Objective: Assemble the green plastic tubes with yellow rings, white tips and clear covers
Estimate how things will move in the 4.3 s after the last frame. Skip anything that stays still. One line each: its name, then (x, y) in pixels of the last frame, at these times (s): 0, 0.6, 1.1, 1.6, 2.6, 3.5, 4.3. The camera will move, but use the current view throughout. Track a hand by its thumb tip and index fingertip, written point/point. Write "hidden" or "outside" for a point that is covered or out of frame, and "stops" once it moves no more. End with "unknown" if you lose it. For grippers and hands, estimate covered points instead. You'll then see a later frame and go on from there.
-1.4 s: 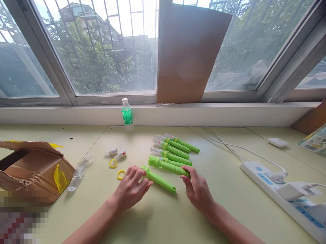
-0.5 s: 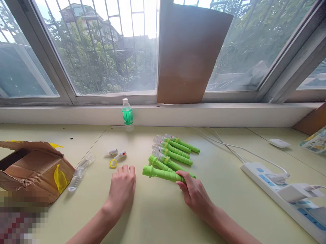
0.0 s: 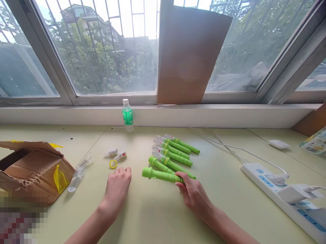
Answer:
green plastic tube: (164, 176) (164, 176) (163, 176) (162, 177) (162, 179) (163, 176) (165, 184)
yellow plastic ring: hidden hidden (139, 173) (140, 172) (142, 172) (144, 168) (148, 178)
left hand: (116, 182)/(125, 179) (120, 182)/(131, 178) (135, 171)/(138, 168) (136, 170)/(138, 170) (140, 175)/(142, 175) (146, 176)/(142, 174) (150, 185)/(146, 185)
right hand: (178, 182)/(175, 177) (178, 183)/(175, 178) (177, 182)/(174, 177) (177, 183)/(174, 178) (177, 184)/(175, 179) (177, 184)/(174, 174) (171, 192)/(168, 182)

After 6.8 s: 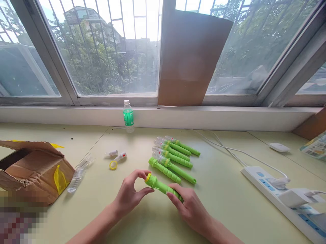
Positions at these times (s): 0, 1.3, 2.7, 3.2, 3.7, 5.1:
right hand: (169, 193)/(166, 195) (166, 191)/(166, 199) (165, 199)/(163, 201) (165, 198)/(166, 204) (166, 197)/(166, 204) (165, 193)/(166, 192)

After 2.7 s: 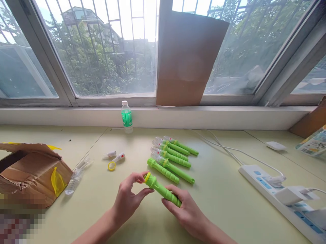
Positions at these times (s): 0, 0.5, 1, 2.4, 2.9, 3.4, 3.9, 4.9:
left hand: (151, 189)/(144, 184) (151, 189)/(144, 185) (152, 190)/(145, 183) (153, 190)/(148, 182) (151, 188)/(148, 183) (152, 190)/(149, 185) (151, 188)/(149, 187) (152, 191)/(149, 188)
right hand: (163, 199)/(161, 201) (163, 198)/(164, 204) (164, 197)/(164, 204) (163, 193)/(165, 192) (164, 192)/(163, 200) (162, 196)/(164, 193) (163, 193)/(163, 197) (163, 195)/(162, 199)

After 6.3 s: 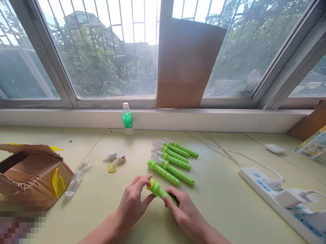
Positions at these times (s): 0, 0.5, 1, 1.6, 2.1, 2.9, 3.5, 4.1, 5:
right hand: (163, 195)/(164, 204) (162, 201)/(162, 198) (163, 199)/(161, 200) (165, 194)/(165, 209) (165, 193)/(162, 206) (164, 195)/(163, 200) (163, 207)/(163, 198) (162, 199)/(161, 202) (163, 197)/(162, 207)

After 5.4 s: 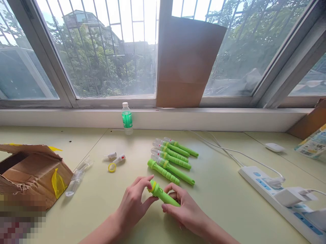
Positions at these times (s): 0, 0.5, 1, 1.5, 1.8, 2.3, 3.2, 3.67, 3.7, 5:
left hand: (154, 196)/(152, 192) (155, 199)/(152, 192) (153, 194)/(152, 190) (153, 195)/(152, 189) (152, 195)/(150, 193) (152, 195)/(150, 193) (152, 194)/(152, 192) (151, 193)/(151, 194) stops
right hand: (162, 204)/(164, 199) (164, 196)/(163, 203) (163, 197)/(163, 210) (162, 200)/(163, 203) (162, 198)/(162, 204) (164, 206)/(162, 197) (163, 197)/(164, 203) (163, 202)/(164, 197) (163, 201)/(165, 197) (163, 197)/(162, 202)

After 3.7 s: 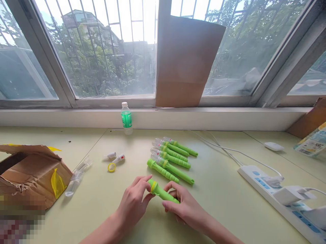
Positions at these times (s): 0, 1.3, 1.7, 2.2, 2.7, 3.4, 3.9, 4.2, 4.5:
left hand: (150, 192)/(150, 194) (149, 190)/(152, 192) (149, 190)/(152, 189) (149, 189)/(153, 187) (149, 190)/(152, 186) (154, 194)/(153, 189) stops
right hand: (162, 201)/(164, 197) (163, 196)/(161, 201) (163, 197)/(160, 197) (164, 199)/(162, 201) (163, 194)/(163, 205) (165, 191)/(164, 205) (163, 194)/(162, 203) (162, 197)/(161, 196) (163, 195)/(163, 205)

